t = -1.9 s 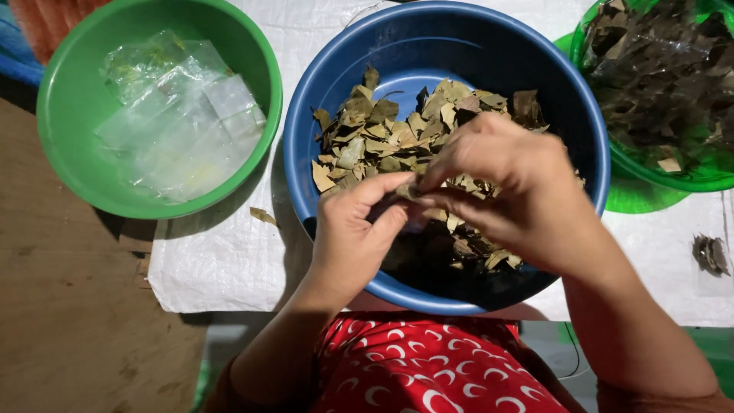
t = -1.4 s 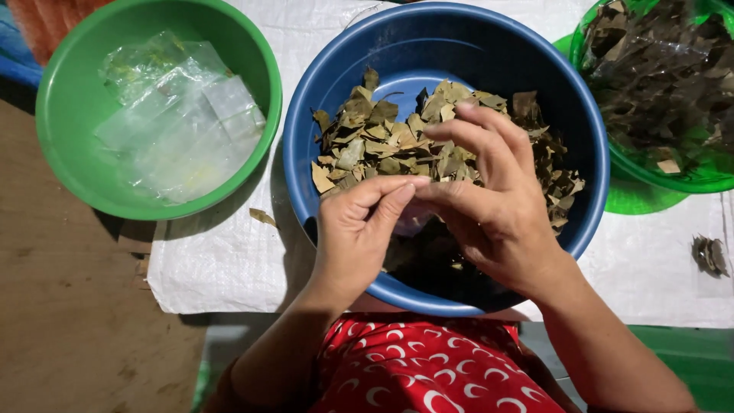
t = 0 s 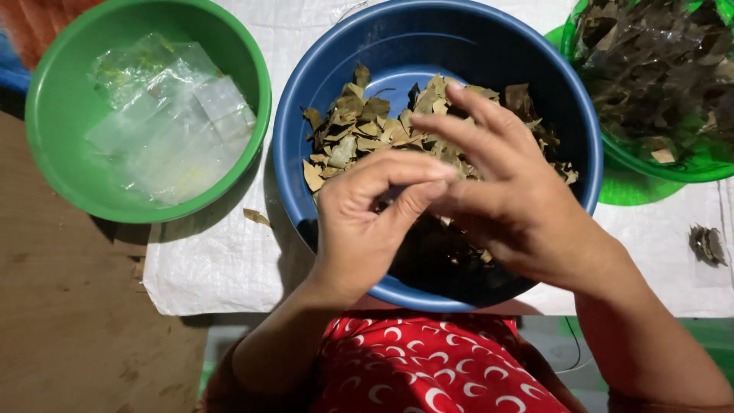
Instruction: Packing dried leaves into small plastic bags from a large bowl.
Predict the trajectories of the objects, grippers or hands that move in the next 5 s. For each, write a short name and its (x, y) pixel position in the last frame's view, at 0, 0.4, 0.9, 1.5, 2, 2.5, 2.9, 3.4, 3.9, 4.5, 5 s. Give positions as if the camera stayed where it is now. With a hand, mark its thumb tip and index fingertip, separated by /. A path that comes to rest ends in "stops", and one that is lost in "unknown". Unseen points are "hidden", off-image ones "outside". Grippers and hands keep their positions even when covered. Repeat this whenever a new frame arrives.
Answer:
small clear plastic bag: (442, 197) (410, 173) (393, 173) (399, 176) (414, 202) (407, 199) (407, 191) (421, 195) (465, 213) (448, 186) (463, 196)
small olive dried leaf: hidden hidden hidden (458, 155) (438, 169) (409, 176) hidden hidden hidden hidden hidden
brown dried leaves: hidden hidden hidden hidden hidden hidden hidden (454, 167) (475, 187) (516, 169) (492, 188)
left hand: (444, 183)/(449, 178) (394, 170)/(384, 159) (381, 183)/(376, 147) (390, 177)/(389, 158) (417, 207)/(415, 174) (407, 190)/(404, 174) (392, 182)/(392, 175) (410, 183)/(411, 178) (462, 198)/(472, 195) (435, 177)/(443, 169) (443, 185)/(456, 167)
right hand: (434, 208)/(426, 201) (470, 156)/(456, 147) (413, 206)/(418, 200) (468, 178)/(476, 144) (453, 181)/(455, 179) (422, 176)/(418, 168) (452, 183)/(439, 162) (466, 176)/(464, 169) (474, 195)/(464, 191) (538, 174)/(555, 155) (491, 203)/(498, 194)

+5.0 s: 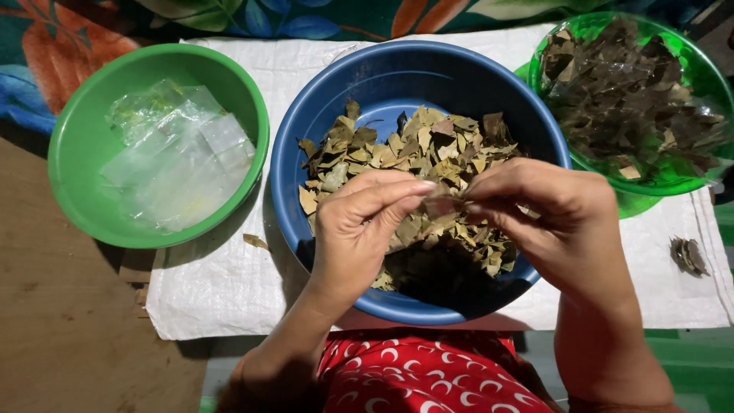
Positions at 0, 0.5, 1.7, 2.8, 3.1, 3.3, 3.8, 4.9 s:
small clear plastic bag: (436, 209) (421, 206) (378, 196) (412, 227) (403, 224) (397, 212) stops
brown dried leaves: (461, 201) (445, 193) hidden hidden hidden hidden hidden hidden
broad olive dried leaves: hidden hidden hidden (459, 194) (463, 182) (451, 175) (446, 172) (426, 198)
left hand: (418, 200)/(429, 184) (449, 221)/(425, 164) (377, 198)/(375, 179) (401, 228)/(406, 221) (399, 223)/(403, 216) (384, 205)/(387, 202) (384, 208)/(393, 201) (386, 210)/(392, 194)
right hand: (461, 214)/(467, 206) (458, 194)/(468, 180) (439, 260)/(430, 248) (458, 213)/(467, 187) (459, 200)/(458, 186) (434, 188)/(446, 183) (447, 174)/(452, 169) (426, 209)/(435, 208)

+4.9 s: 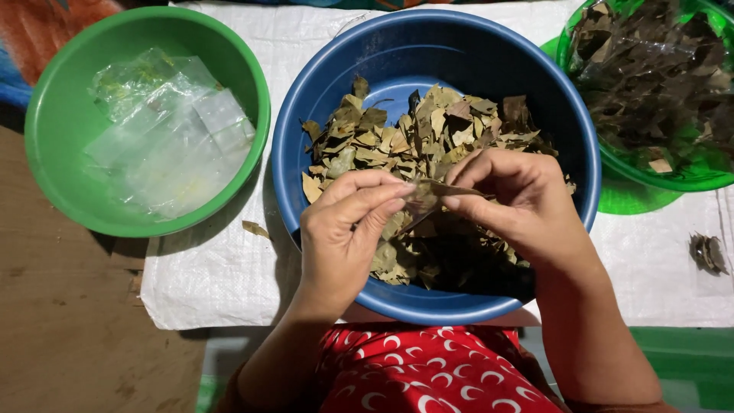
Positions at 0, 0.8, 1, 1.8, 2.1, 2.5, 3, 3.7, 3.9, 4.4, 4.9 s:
small clear plastic bag: (415, 209) (404, 217) (406, 202) (424, 222) (426, 226) (421, 221) (414, 219) (398, 200) (393, 196) (394, 197) (413, 211)
broad olive dried leaves: (445, 190) (425, 202) (428, 191) (427, 210) hidden hidden hidden hidden hidden hidden hidden
left hand: (400, 202)/(409, 186) (434, 233)/(385, 147) (422, 223)/(372, 132) (426, 232)/(424, 196) (425, 229)/(425, 209) (431, 234)/(426, 202) (419, 221)/(421, 202) (399, 204)/(395, 205) (399, 202)/(390, 204) (404, 210)/(399, 189) (420, 223)/(424, 200)
right hand: (444, 203)/(455, 202) (439, 210)/(430, 202) (445, 202)/(447, 193) (437, 208)/(469, 214) (422, 220)/(437, 219) (430, 206)/(435, 206) (450, 204)/(416, 208) (438, 193)/(435, 186) (435, 225)/(419, 200) (427, 230)/(423, 218) (462, 175)/(470, 133)

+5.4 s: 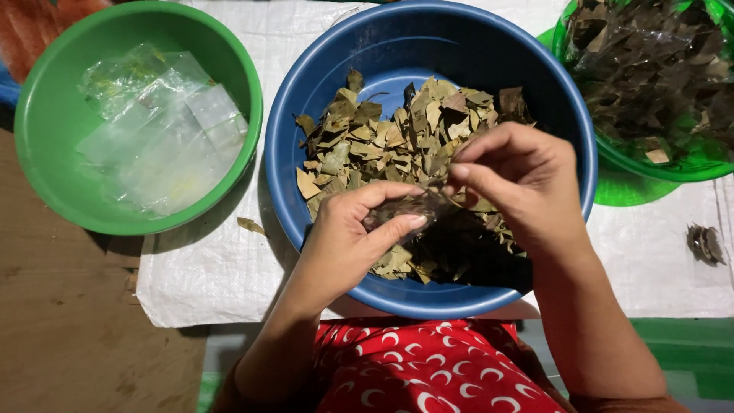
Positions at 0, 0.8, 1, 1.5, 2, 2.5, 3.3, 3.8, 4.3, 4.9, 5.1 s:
small clear plastic bag: (413, 210) (410, 208) (410, 205) (407, 209) (406, 216) (392, 215) (649, 122) (658, 134) (655, 115) hidden hidden
small tan dried leaf: (450, 174) (449, 174) (437, 189) (426, 195) hidden hidden hidden hidden hidden hidden hidden
left hand: (421, 221)/(425, 193) (415, 218)/(413, 184) (414, 220)/(409, 183) (416, 220)/(421, 190) (412, 214)/(419, 188) (385, 195)/(387, 199) (383, 200)/(380, 180) (383, 203)/(381, 185) (382, 200)/(380, 181) (396, 202)/(395, 184) (394, 221)/(391, 198)
right hand: (450, 169)/(461, 163) (464, 176)/(471, 161) (453, 186)/(454, 176) (444, 198)/(436, 190) (414, 200)/(427, 207) (380, 235)/(389, 206) (694, 129)/(711, 134) (673, 145)/(671, 153) (630, 152)/(611, 131) (470, 237)/(423, 206) (427, 236)/(414, 217)

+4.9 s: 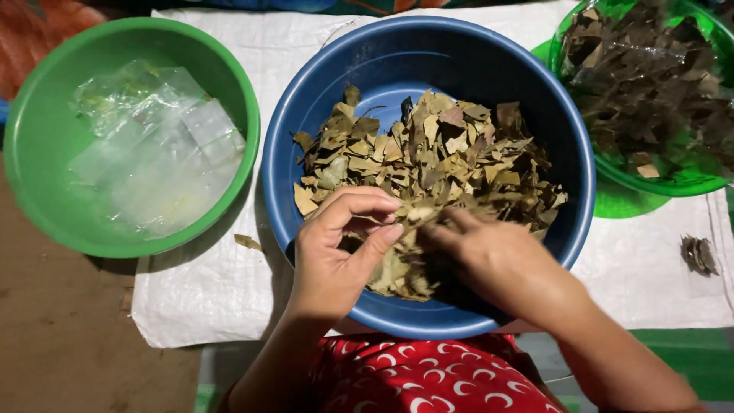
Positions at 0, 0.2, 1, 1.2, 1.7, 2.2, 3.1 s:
small clear plastic bag: hidden hidden (206, 128) (196, 117) (320, 162) (449, 221) (448, 233)
left hand: (399, 226)/(398, 208) (397, 245)/(394, 222) (213, 123)/(197, 113) (193, 105)/(188, 105) (281, 125)/(298, 133) (434, 225)/(436, 202) (446, 232)/(429, 161)
right hand: (471, 252)/(423, 221) (428, 254)/(414, 234) (423, 243)/(429, 227) (422, 241)/(426, 228) (432, 259)/(429, 194) (470, 211)/(461, 208) (458, 219)/(472, 230)

